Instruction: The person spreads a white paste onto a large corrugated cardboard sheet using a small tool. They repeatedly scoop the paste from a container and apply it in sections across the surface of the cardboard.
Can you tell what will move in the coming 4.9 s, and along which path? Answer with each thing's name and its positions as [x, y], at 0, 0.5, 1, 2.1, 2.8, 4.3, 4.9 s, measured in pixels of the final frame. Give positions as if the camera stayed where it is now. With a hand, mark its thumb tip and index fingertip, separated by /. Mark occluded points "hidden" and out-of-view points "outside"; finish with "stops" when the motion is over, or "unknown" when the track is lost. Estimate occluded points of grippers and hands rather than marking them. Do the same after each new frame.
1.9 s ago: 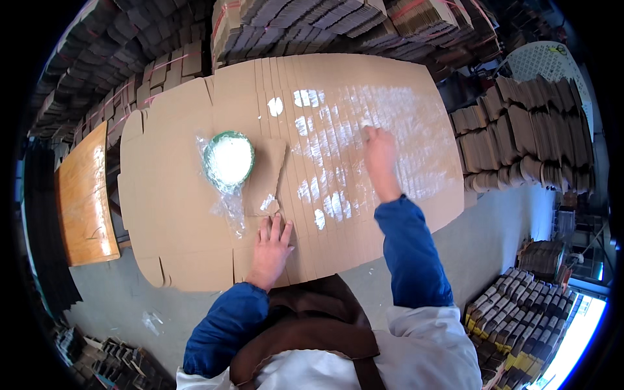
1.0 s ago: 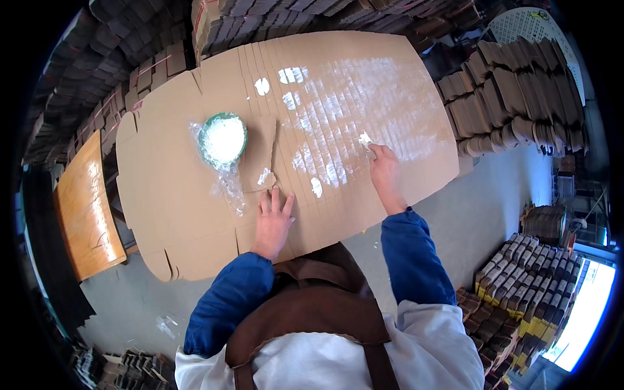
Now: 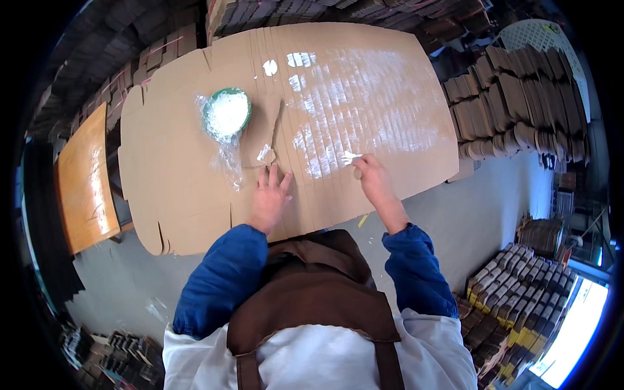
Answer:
small paste brush with wooden handle: [354, 162] [353, 164] [369, 157] [396, 156] [414, 147] [398, 154] [364, 146]
right hand: [357, 174]/[349, 167] [362, 168]/[358, 161] [373, 166]/[369, 158] [398, 166]/[393, 156] [409, 153]/[406, 146] [398, 170]/[388, 161] [365, 163]/[357, 154]

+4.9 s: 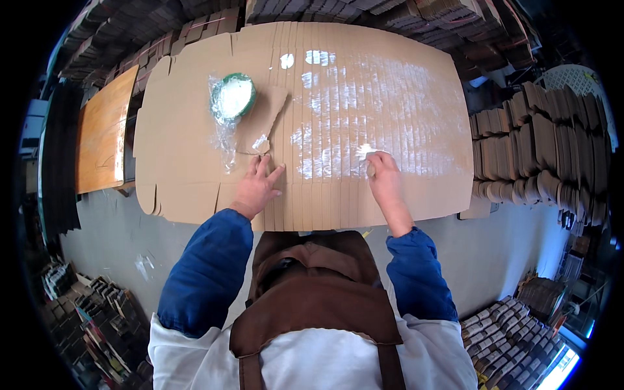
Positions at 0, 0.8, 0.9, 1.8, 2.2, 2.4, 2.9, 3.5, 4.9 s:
small paste brush with wooden handle: [368, 156] [333, 136] [346, 122] [342, 58] [360, 61] [361, 63] [329, 66] [300, 64] [359, 65]
left hand: [277, 193]/[281, 166] [284, 198]/[287, 168] [283, 198]/[286, 168] [284, 202]/[286, 173] [268, 191]/[270, 172] [208, 135]/[209, 131] [209, 124]/[213, 122] [214, 95]/[218, 91] [247, 69]/[259, 64]
right hand: [366, 175]/[358, 163] [339, 156]/[329, 143] [342, 147]/[332, 134] [335, 66]/[335, 62] [358, 59]/[364, 59] [364, 58]/[363, 59] [333, 62]/[333, 63] [308, 58]/[312, 59] [356, 75]/[351, 67]

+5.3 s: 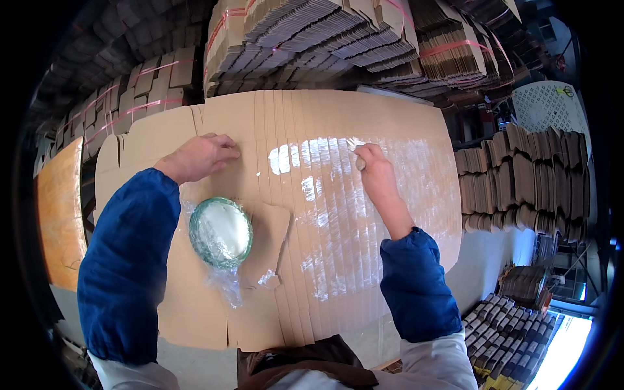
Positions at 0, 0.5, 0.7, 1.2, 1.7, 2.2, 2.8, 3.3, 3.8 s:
small paste brush with wooden handle: [358, 152] [362, 151] [356, 147] [284, 158] [307, 155] [316, 220] [300, 216] [297, 214] [291, 213]
left hand: [223, 165]/[234, 156] [223, 166]/[235, 157] [220, 165]/[233, 156] [227, 163]/[239, 155] [229, 160]/[240, 153] [184, 230]/[197, 229] [206, 234]/[220, 232] [212, 240]/[220, 232] [206, 246]/[212, 235]
right hand: [372, 160]/[366, 150] [374, 159]/[371, 150] [354, 154]/[354, 148] [291, 155]/[295, 153] [307, 157]/[311, 153] [337, 215]/[330, 211] [318, 213]/[311, 209] [316, 213]/[309, 209] [307, 210]/[302, 206]

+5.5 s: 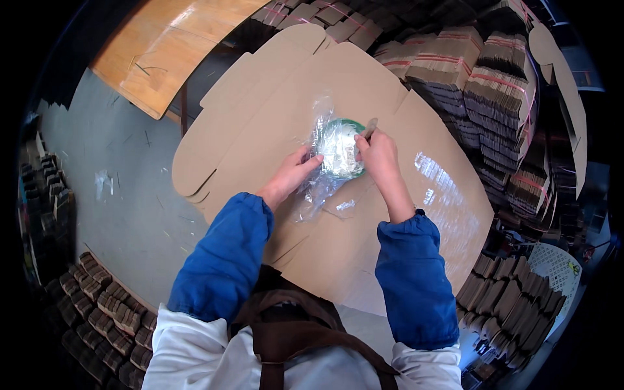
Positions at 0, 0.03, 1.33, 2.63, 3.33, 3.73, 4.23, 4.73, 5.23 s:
small paste brush with wooden handle: [361, 139] [361, 140] [432, 197] [425, 194] [397, 243] [411, 216] [382, 244] [357, 260] [365, 243]
left hand: [321, 156]/[320, 152] [320, 157]/[319, 153] [341, 221]/[346, 208] [332, 245]/[345, 229] [335, 242]/[348, 227] [332, 241]/[347, 224] [334, 238]/[348, 222] [336, 241]/[351, 225] [334, 241]/[351, 226]
right hand: [357, 137]/[363, 142] [357, 137]/[363, 141] [446, 198]/[437, 194] [427, 194]/[423, 192] [396, 241]/[393, 240] [419, 218]/[415, 218] [389, 243]/[390, 241] [368, 270]/[369, 262] [369, 264]/[368, 252]

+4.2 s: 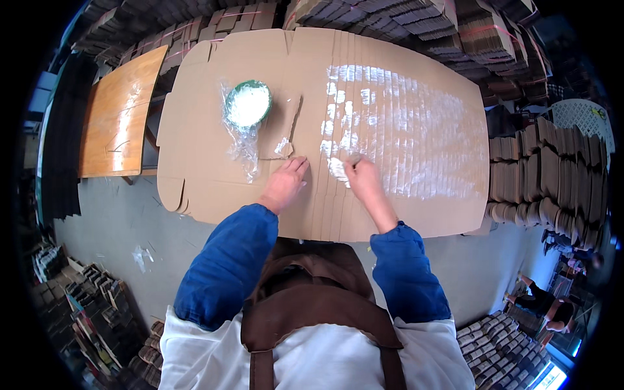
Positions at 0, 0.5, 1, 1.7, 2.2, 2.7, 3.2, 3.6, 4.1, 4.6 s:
small paste brush with wooden handle: [346, 164] [329, 190] [330, 171] [364, 113] [367, 96] [323, 95] [360, 61] [361, 66] [344, 66] [340, 65]
left hand: [303, 184]/[306, 162] [305, 185]/[309, 164] [306, 186]/[310, 165] [305, 193]/[308, 171] [306, 195]/[309, 174] [307, 194]/[310, 173] [308, 195]/[311, 175] [304, 116]/[313, 102] [290, 94]/[308, 82] [292, 93]/[308, 82]
right hand: [351, 159]/[353, 158] [346, 196]/[341, 187] [346, 190]/[336, 178] [357, 136]/[351, 125] [369, 114]/[364, 102] [341, 105]/[335, 95] [352, 60]/[354, 64] [363, 58]/[364, 61] [343, 59]/[345, 62] [339, 59]/[341, 62]

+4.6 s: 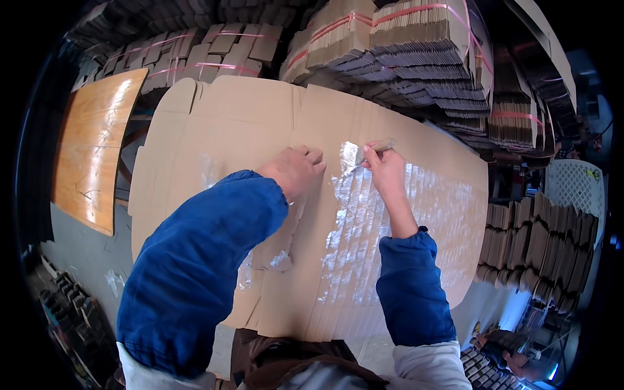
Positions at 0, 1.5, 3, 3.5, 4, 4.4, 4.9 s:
small paste brush with wooden handle: [363, 153] [349, 205] [328, 255] [324, 280] [329, 285] [341, 288] [329, 297]
left hand: [299, 180]/[319, 164] [303, 183]/[318, 163] [292, 292]/[298, 271] [291, 290]/[298, 270] [285, 304]/[289, 288] stops
right hand: [364, 146]/[365, 148] [343, 207]/[349, 203] [331, 253]/[337, 249] [321, 278]/[327, 272] [325, 282]/[332, 279] [340, 294]/[342, 289] [336, 309]/[329, 302]

